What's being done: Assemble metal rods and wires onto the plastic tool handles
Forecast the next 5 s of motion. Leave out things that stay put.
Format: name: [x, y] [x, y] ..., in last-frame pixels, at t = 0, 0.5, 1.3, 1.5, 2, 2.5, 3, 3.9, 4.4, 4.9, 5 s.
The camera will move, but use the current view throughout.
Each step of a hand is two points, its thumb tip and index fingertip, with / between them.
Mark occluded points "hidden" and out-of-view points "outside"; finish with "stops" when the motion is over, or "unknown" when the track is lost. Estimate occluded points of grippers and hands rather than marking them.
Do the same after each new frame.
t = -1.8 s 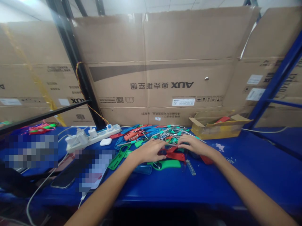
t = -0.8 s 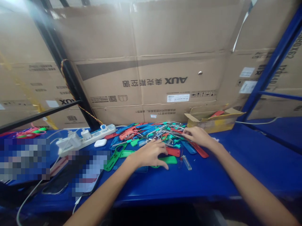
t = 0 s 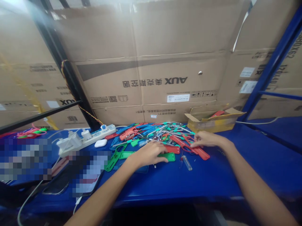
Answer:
red plastic handle shell: hidden hidden hidden hidden hidden hidden [189, 146] [169, 167] [171, 174] stops
left hand: [169, 161]/[167, 155] [167, 160]/[167, 153] [140, 131]/[140, 129] [133, 134]/[130, 131] [133, 132]/[131, 128] [133, 129]/[132, 126] [156, 137]/[158, 141] [155, 137]/[157, 135] [156, 139]/[154, 135] [154, 138]/[151, 138] [153, 138]/[151, 139]
right hand: [188, 145]/[199, 146] [189, 135]/[197, 137] [189, 137]/[190, 137] [188, 137]/[190, 138] [188, 137]/[190, 139] [190, 135]/[194, 140] [182, 135]/[178, 129] [166, 166]/[168, 169] [175, 140]/[177, 145] stops

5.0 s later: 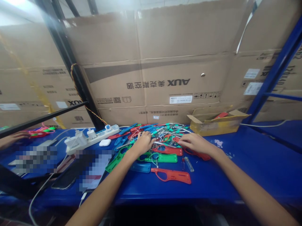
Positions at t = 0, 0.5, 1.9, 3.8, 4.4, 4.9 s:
metal rod with green collar and wires: hidden hidden [148, 125] [151, 131] [149, 130] [151, 132]
left hand: [156, 138]/[153, 139] [151, 135]/[151, 135] [159, 128]/[158, 126] [162, 133]/[162, 131] [162, 132]/[160, 131] [164, 135]/[162, 134]
right hand: [178, 142]/[180, 147] [178, 143]/[179, 147] [166, 144]/[162, 132] [178, 131]/[173, 131] [178, 143]/[169, 131] [175, 137]/[170, 134]

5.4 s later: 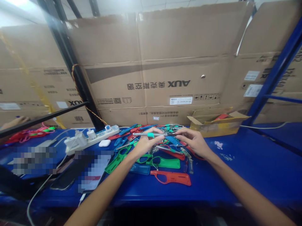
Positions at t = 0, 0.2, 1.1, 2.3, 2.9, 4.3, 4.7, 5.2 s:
metal rod with green collar and wires: [151, 135] [153, 136] [160, 139] [159, 141] [155, 139] [156, 142] stops
left hand: [165, 137]/[162, 136] [166, 139]/[164, 137] [175, 150]/[175, 147] [165, 142]/[174, 138] [159, 134]/[165, 128] [168, 142]/[169, 140] stops
right hand: [176, 137]/[173, 135] [175, 138]/[173, 137] [175, 139]/[173, 139] [173, 141]/[171, 134] [171, 143]/[170, 142] [181, 131]/[178, 131] stops

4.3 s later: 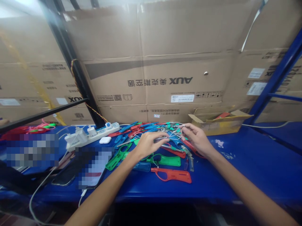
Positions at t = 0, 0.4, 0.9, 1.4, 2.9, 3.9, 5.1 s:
right hand: [182, 128]/[179, 129] [181, 129]/[178, 130] [181, 130]/[179, 130] [180, 135]/[179, 123] [177, 136]/[176, 125] [178, 136]/[176, 131] [177, 136]/[176, 137]

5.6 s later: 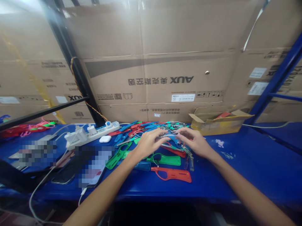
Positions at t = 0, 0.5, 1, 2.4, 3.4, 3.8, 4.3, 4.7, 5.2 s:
metal rod with green collar and wires: [158, 137] [158, 138] [158, 140] [158, 140] [159, 140] [159, 141] [140, 157] [142, 173] [150, 173]
left hand: [170, 139]/[169, 135] [169, 137]/[168, 135] [168, 138]/[164, 142] [168, 137]/[164, 141] [168, 138]/[164, 142] [168, 139]/[164, 143] [161, 156]/[156, 161] [162, 172]/[159, 176] [162, 177]/[167, 170]
right hand: [177, 136]/[176, 135] [177, 137]/[176, 135] [176, 140]/[177, 140] [176, 139]/[173, 139] [175, 139]/[173, 140] [175, 139]/[173, 135] [177, 168]/[175, 159] [182, 177]/[177, 168] [182, 179]/[175, 174]

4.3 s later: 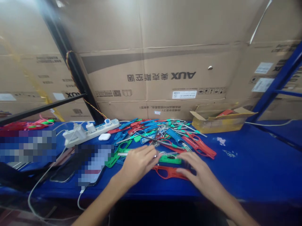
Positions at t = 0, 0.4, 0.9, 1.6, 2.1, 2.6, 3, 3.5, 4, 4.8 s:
metal rod with green collar and wires: [139, 155] [142, 172] [150, 172] [150, 171] [149, 172] stops
left hand: [161, 154]/[156, 159] [163, 171]/[159, 174] [162, 175]/[167, 168] [162, 174]/[165, 173] [161, 173]/[162, 173] [160, 171]/[162, 171] [161, 172]/[163, 172] [161, 173]/[161, 174] stops
right hand: [178, 167]/[175, 158] [182, 176]/[178, 166] [183, 178]/[175, 173] [181, 177]/[176, 175] [181, 177]/[176, 177] [182, 177]/[176, 176] [181, 177]/[176, 177] [182, 179]/[178, 180] [184, 182]/[178, 180] [185, 180]/[180, 179]

